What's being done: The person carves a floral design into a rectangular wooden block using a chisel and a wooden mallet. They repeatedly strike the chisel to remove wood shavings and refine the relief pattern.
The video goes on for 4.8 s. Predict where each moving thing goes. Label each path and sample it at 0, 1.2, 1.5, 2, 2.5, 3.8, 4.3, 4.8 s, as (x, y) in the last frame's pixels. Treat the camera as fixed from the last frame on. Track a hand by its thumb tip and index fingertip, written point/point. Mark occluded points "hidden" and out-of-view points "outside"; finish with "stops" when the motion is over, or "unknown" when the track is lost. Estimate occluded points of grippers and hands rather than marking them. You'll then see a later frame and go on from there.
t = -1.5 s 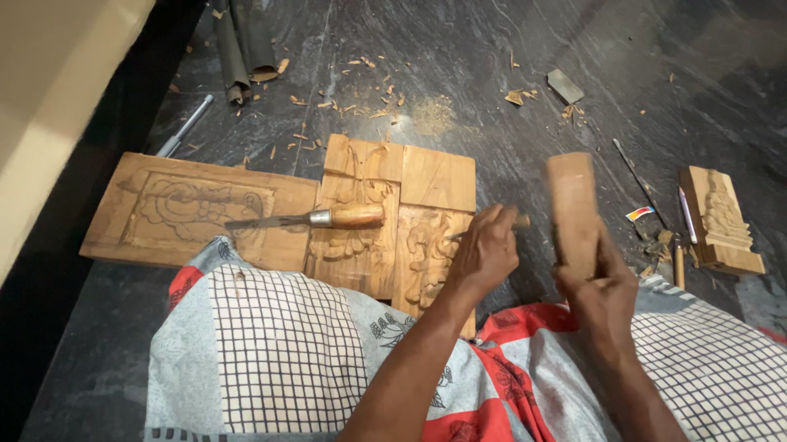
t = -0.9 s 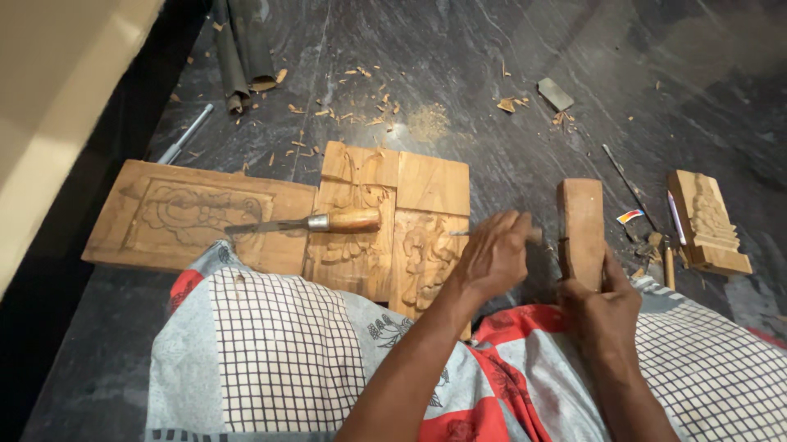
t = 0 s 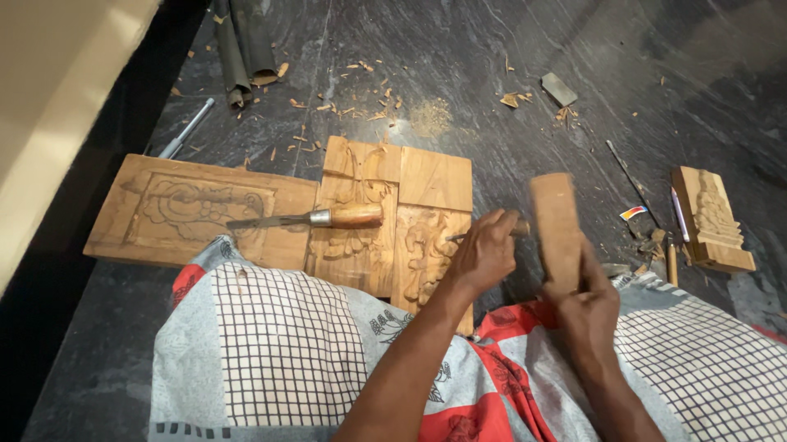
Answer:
wooden block mallet: (558, 238) (552, 237) (570, 239) (581, 242) (593, 236) (591, 237) (564, 241) (553, 248)
right hand: (552, 284)/(581, 233) (549, 285)/(578, 234) (549, 290)/(568, 244) (558, 291)/(581, 242) (568, 287)/(613, 238) (552, 276)/(593, 239) (540, 286)/(575, 241) (530, 288)/(557, 250)

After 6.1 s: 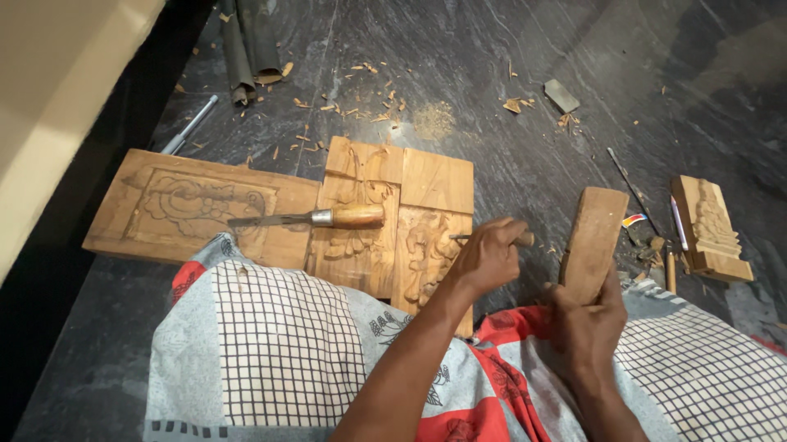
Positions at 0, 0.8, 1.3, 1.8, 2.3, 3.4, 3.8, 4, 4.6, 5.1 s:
wooden block mallet: (590, 250) (591, 247) (570, 252) (584, 251) (564, 251) (563, 257) (579, 250) (561, 249) (578, 248) (578, 247)
right hand: (553, 285)/(582, 256) (548, 287)/(588, 247) (531, 296)/(552, 260) (544, 289)/(575, 256) (535, 292)/(559, 258) (534, 298)/(555, 261) (543, 290)/(570, 253) (535, 294)/(569, 249) (546, 291)/(575, 246) (545, 289)/(569, 250)

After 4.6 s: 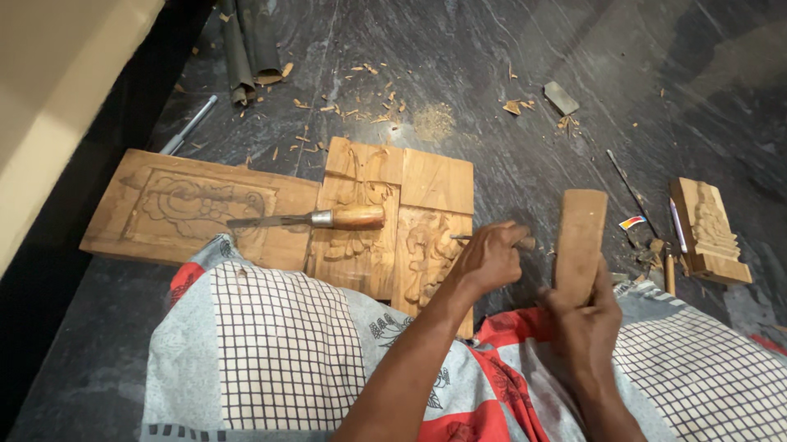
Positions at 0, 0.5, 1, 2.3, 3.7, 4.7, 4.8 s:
wooden block mallet: (578, 250) (578, 250) (567, 254) (555, 254) (548, 264) (598, 195) (572, 194)
small chisel with dark wooden handle: (492, 241) (492, 240) (490, 238) (485, 236) (486, 243) (492, 219) (490, 219)
left hand: (506, 249)/(519, 245) (508, 247)/(523, 240) (506, 249)/(519, 243) (503, 245)/(519, 235) (500, 254)/(512, 245) (511, 217)/(520, 205) (507, 215)/(518, 206)
right hand: (546, 294)/(574, 248) (545, 291)/(569, 252) (538, 298)/(558, 258) (539, 294)/(561, 248) (530, 303)/(552, 257) (573, 240)/(614, 190) (556, 242)/(580, 185)

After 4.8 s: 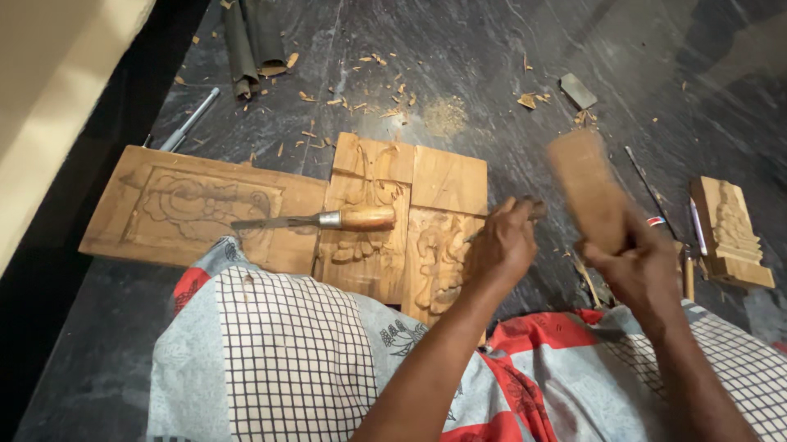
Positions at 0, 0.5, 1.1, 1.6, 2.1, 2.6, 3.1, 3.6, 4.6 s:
wooden block mallet: (594, 199) (592, 192) (563, 206) (579, 233) (590, 239) (598, 184) (559, 181) (562, 188) (563, 194)
left hand: (524, 220)/(536, 211) (519, 228)/(528, 213) (514, 221)/(524, 209) (513, 238)/(528, 231) (543, 241)/(551, 234) (523, 207)/(524, 192) (518, 204)/(520, 186) (517, 209)/(522, 194) (524, 215)/(534, 202)
right hand: (577, 250)/(603, 189) (576, 237)/(600, 189) (559, 246)/(582, 201) (565, 281)/(584, 238) (572, 282)/(597, 240) (580, 231)/(613, 178) (578, 221)/(584, 172) (575, 230)/(583, 185) (576, 234)/(593, 188)

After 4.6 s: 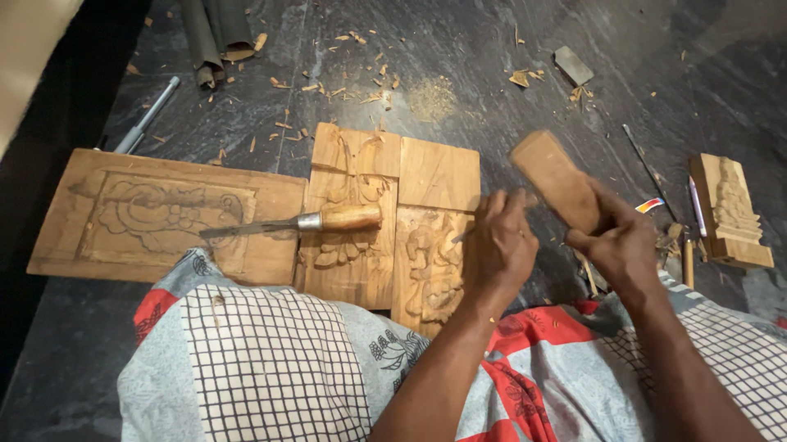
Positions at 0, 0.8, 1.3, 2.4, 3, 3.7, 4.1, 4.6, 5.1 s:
wooden block mallet: (561, 187) (625, 182) (567, 206) (573, 209) (608, 213) (586, 239) (601, 232) (577, 258) (607, 251)
small chisel with dark wooden handle: (496, 220) (498, 223) (498, 227) (495, 229) (495, 233) (512, 235) (498, 240) (500, 252) (500, 248)
left hand: (521, 213)/(532, 199) (520, 219)/(529, 211) (518, 228)/(528, 218) (517, 230)/(527, 214) (520, 240)/(534, 228) (540, 258)/(544, 253) (521, 251)/(538, 245) (525, 267)/(533, 262) (521, 262)/(532, 258)
right hand: (575, 229)/(592, 179) (605, 230)/(637, 180) (565, 254)/(584, 201) (564, 261)/(582, 209) (591, 262)/(614, 215) (572, 280)/(585, 240) (583, 278)/(609, 234) (562, 309)/(573, 262) (578, 298)/(601, 254)

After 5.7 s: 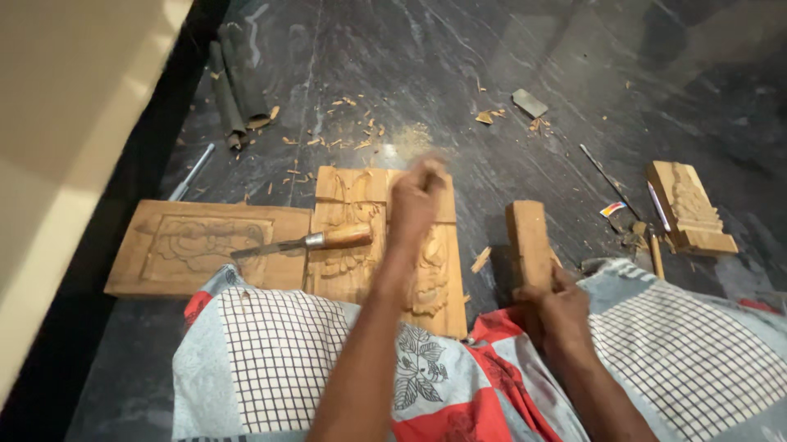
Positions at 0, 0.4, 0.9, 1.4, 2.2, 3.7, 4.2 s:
wooden block mallet: (530, 255) (515, 265) (522, 264) (520, 261) (558, 165) (517, 156) (521, 191)
small chisel with dark wooden handle: (424, 182) (392, 212) (392, 217) (400, 222) (419, 225) (426, 231) (415, 225)
left hand: (443, 185)/(445, 173) (405, 213)/(401, 212) (406, 224)/(404, 225) (416, 225)/(417, 226) (433, 232)/(426, 234) (439, 234)/(432, 228) (431, 230)/(429, 231)
right hand: (520, 291)/(529, 262) (506, 290)/(508, 270) (511, 292)/(516, 266) (509, 290)/(514, 264) (544, 232)/(585, 163) (526, 225)/(557, 157) (526, 244)/(556, 181)

